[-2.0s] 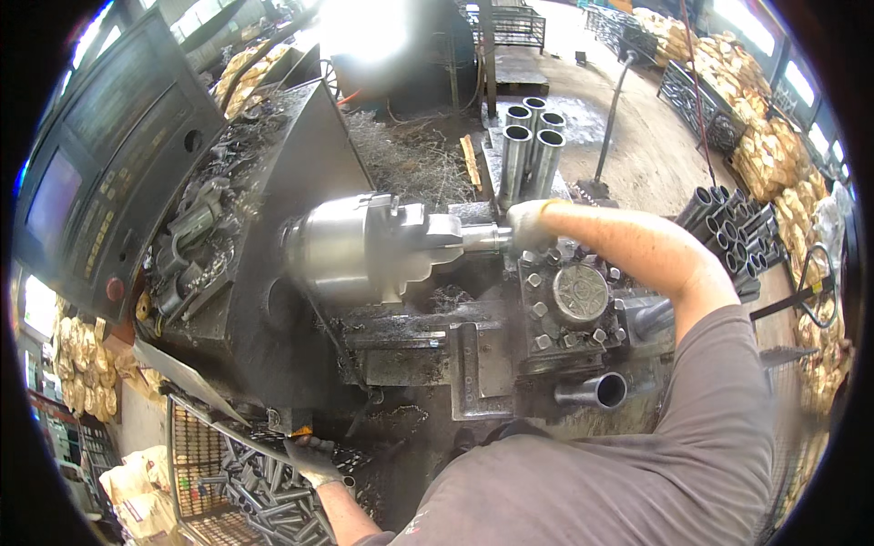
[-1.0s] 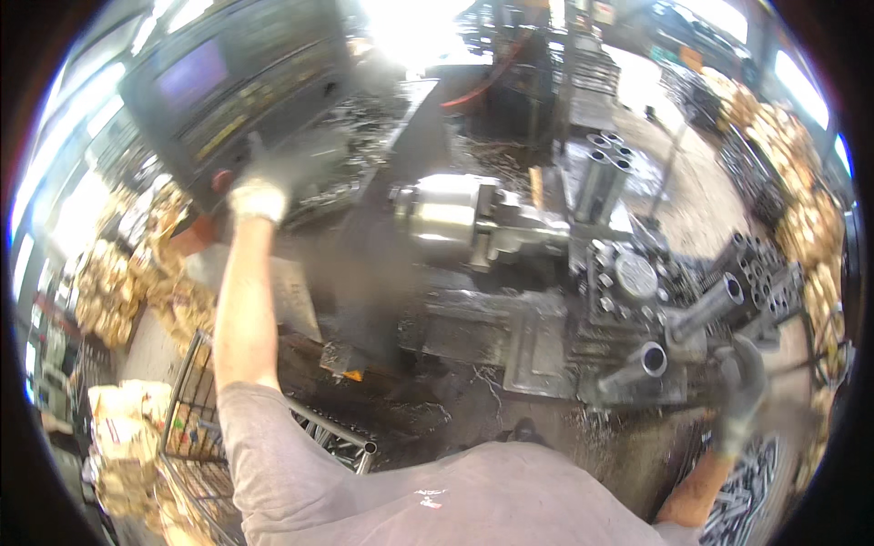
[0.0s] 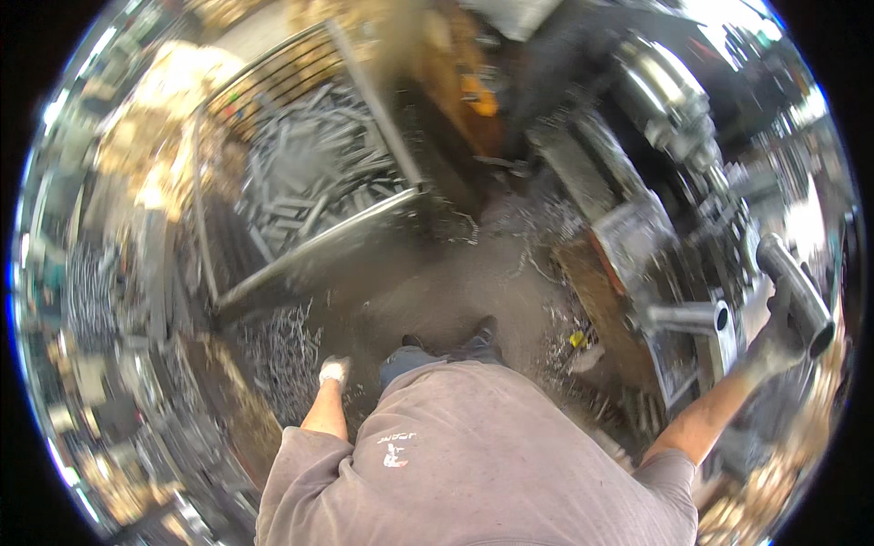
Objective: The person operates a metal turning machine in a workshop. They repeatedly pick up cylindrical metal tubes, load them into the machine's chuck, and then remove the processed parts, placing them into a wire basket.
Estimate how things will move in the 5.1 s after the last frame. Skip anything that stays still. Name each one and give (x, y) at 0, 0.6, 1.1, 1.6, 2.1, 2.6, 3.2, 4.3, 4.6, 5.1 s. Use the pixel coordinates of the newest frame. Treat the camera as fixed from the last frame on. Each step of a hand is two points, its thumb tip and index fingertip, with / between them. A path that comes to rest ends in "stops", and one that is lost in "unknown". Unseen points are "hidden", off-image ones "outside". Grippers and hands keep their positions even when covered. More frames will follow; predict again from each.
steel tube with flared end: (795, 293) (233, 359) (198, 423) (179, 434) (179, 434) (179, 434) (179, 434) (179, 434) (186, 428) (261, 504)
steel tube with flared end: hidden hidden (178, 486) (178, 486) (178, 486) (182, 489) (148, 493) hidden hidden hidden
steel split sleeve half: hidden hidden hidden hidden hidden hidden (160, 486) (267, 491) (254, 478) (262, 512)
left hand: (353, 356)/(348, 357) (367, 466)/(376, 461) outside (333, 539)/(350, 542) (211, 527)/(194, 537) (212, 537)/outside (208, 526)/(203, 544) (253, 501)/(250, 484) (239, 488)/(241, 467) (254, 516)/(254, 502)
right hand: (784, 284)/(798, 280) (249, 368)/(237, 349) (212, 424)/(197, 419) (148, 457)/(150, 455) (125, 407)/(131, 406) (192, 466)/(196, 464) (145, 455)/(137, 455) (201, 259)/(209, 251) (207, 425)/(200, 409) (233, 477)/(234, 463)

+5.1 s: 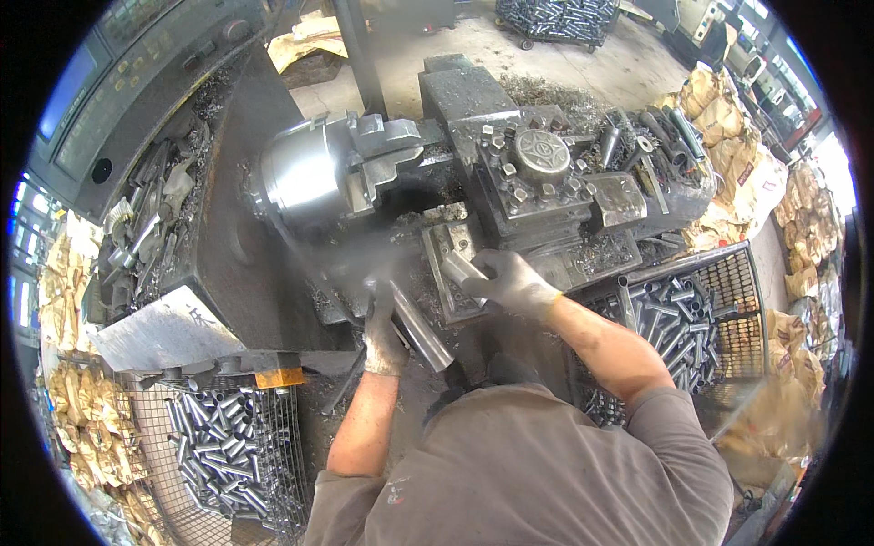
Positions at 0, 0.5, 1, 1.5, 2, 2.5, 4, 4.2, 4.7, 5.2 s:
steel tube with flared end: (415, 325) (446, 207) (439, 143) (430, 142) (438, 133) (438, 133) hidden hidden hidden hidden
steel split sleeve half: (384, 295) (408, 215) hidden hidden hidden hidden hidden hidden hidden hidden
steel split sleeve half: (464, 273) (424, 182) hidden hidden hidden hidden hidden hidden hidden hidden
left hand: (379, 282)/(398, 279) (427, 244)/(433, 231) (378, 311)/(376, 306) (274, 405)/(286, 402) (286, 392)/(270, 395) (215, 91)/(181, 58) (683, 512)/(682, 501) (688, 508)/(692, 495) (626, 517)/(620, 515) (588, 457)/(587, 451)
right hand: (465, 286)/(473, 278) (473, 273)/(442, 192) (467, 161)/(452, 143) (447, 162)/(440, 148) (510, 141)/(500, 127) (530, 317)/(521, 299) outside outside unknown

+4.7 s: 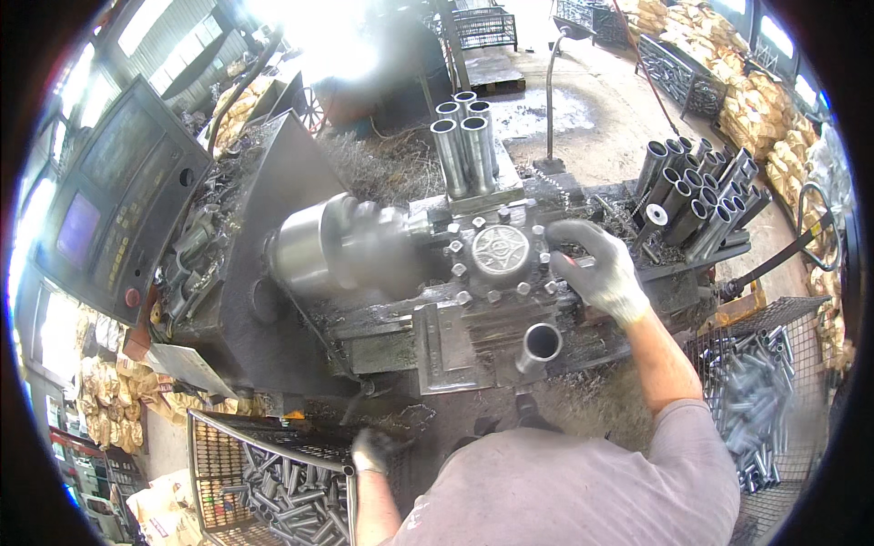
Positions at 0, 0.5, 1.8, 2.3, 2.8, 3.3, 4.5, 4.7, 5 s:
steel tube with flared end: (429, 220) (429, 220) (456, 179) (428, 397) (466, 398) (541, 346) (528, 356) stops
steel tube with flared end: (537, 351) (537, 351) (537, 351) (537, 351) (537, 351) (474, 372) (368, 247) (437, 204) (424, 223)
steel split sleeve half: hidden hidden (439, 185) (396, 357) (422, 394) (446, 387) (359, 249) (431, 212) hidden
left hand: (364, 427)/(372, 428) (406, 473)/(406, 471) (391, 439)/(392, 439) (420, 373)/(424, 355) (401, 369)/(423, 365) (493, 381)/(472, 355) (339, 256)/(310, 221) (345, 248)/(328, 208) (362, 308)/(344, 275)
right hand: (557, 254)/(554, 229) (475, 222)/(474, 199) (495, 181)/(491, 169) (420, 425)/(428, 386) (476, 431)/(474, 408) (519, 374)/(530, 340) (424, 274)/(392, 207) (471, 208)/(460, 182) (443, 247)/(433, 222)

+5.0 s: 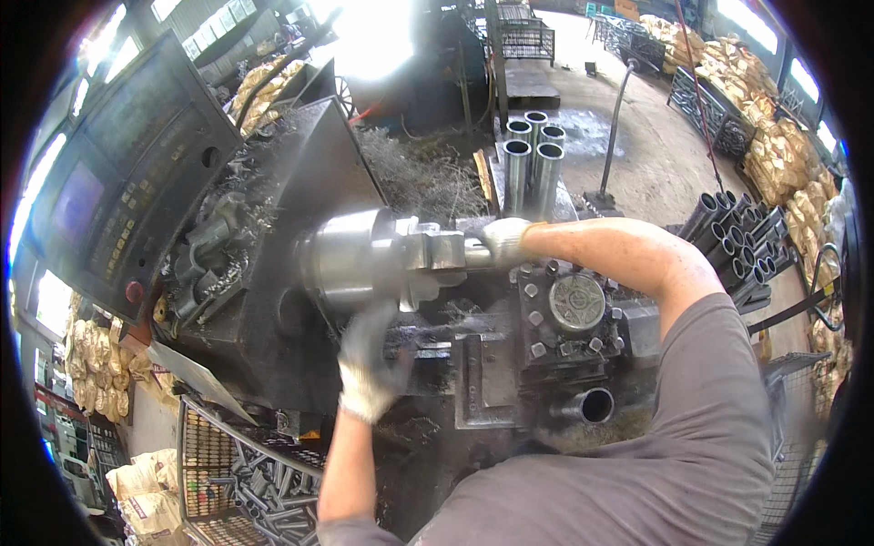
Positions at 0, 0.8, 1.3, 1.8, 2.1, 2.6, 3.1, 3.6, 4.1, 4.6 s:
steel tube with flared end: (584, 407) (584, 407) (584, 407) (584, 407) (584, 407) (584, 407) (459, 513) outside hidden hidden
left hand: (403, 339)/(389, 302) (292, 442)/(300, 449) (293, 435)/(304, 441) (216, 375)/(186, 359) (166, 263)/(138, 246) (439, 496)/(430, 490) outside outside outside outside
right hand: (491, 277)/(479, 247) (481, 271)/(479, 251) (524, 237)/(526, 196) (677, 357)/(684, 336) (659, 399)/(667, 378) (611, 421)/(617, 391) (466, 500)/(469, 484) outside unknown

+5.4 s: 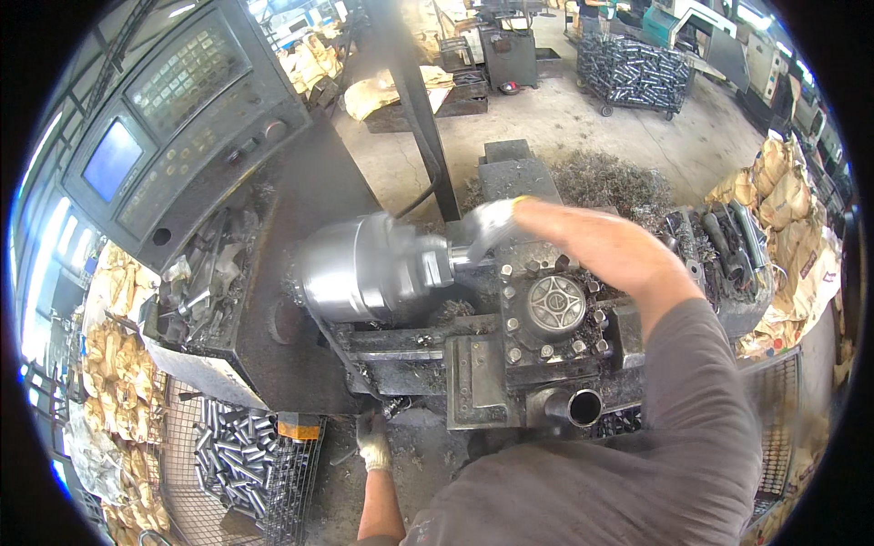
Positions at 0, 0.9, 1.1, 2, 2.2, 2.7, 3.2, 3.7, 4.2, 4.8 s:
steel tube with flared end: (568, 408) (568, 408) (568, 408) (568, 408) (537, 412) (402, 405) (467, 230) (470, 255) (458, 251) (460, 257)
steel tube with flared end: (462, 255) (547, 174) (426, 357) hidden hidden hidden hidden hidden hidden hidden
steel split sleeve half: hidden (532, 153) (411, 337) (452, 420) (459, 439) (388, 367) (444, 231) hidden hidden hidden
steel split sleeve half: hidden hidden hidden (482, 387) (482, 387) (467, 372) (444, 220) hidden hidden hidden
left hand: (378, 416)/(374, 413) (376, 267)/(355, 225) (447, 363)/(447, 331) (440, 387)/(467, 389) (451, 406)/(476, 408) (375, 361)/(405, 356) (376, 275)/(359, 220) (381, 393)/(384, 389) (301, 437)/(307, 441) (269, 310)/(246, 288)
right hand: (476, 256)/(477, 243) (559, 217)/(580, 159) (466, 380)/(468, 312) (595, 435)/(637, 395) (520, 412)/(543, 380) (459, 385)/(473, 365) (502, 246)/(491, 203) (487, 280)/(472, 247) (466, 274)/(466, 254) (576, 371)/(568, 349)

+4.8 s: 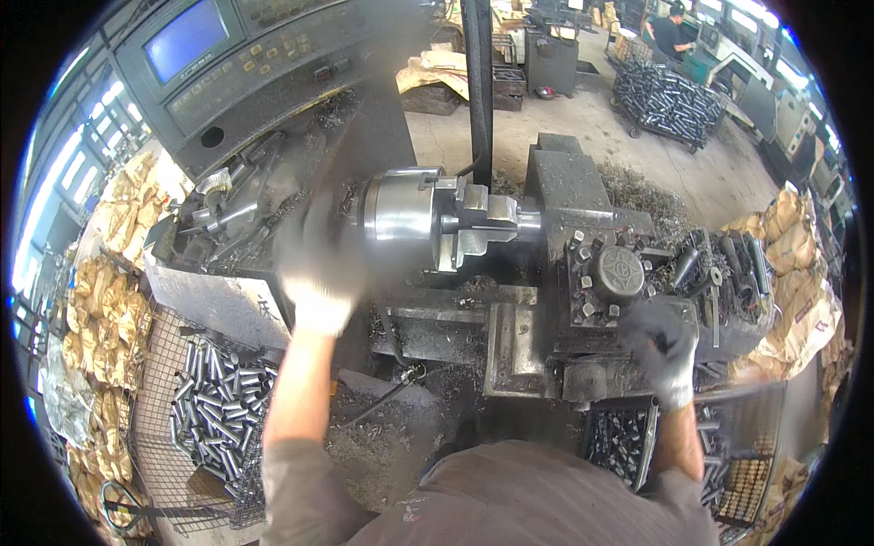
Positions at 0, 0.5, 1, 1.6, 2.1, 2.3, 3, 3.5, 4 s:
steel tube with flared end: hidden hidden hidden hidden hidden hidden hidden (268, 519) outside
steel tube with flared end: hidden hidden hidden hidden hidden hidden (237, 387) (241, 402) (241, 527)
left hand: (339, 226)/(322, 195) (396, 161)/(370, 122) outside outside outside (305, 531)/(309, 529) (230, 440)/(235, 441) (266, 511)/(274, 514) outside
right hand: (635, 338)/(632, 315) (583, 391)/(582, 372) (406, 510)/(397, 500) outside (295, 503)/(294, 498) (255, 443)/(257, 438) (239, 396)/(246, 398) (247, 412)/(252, 407) (246, 538)/(242, 534)

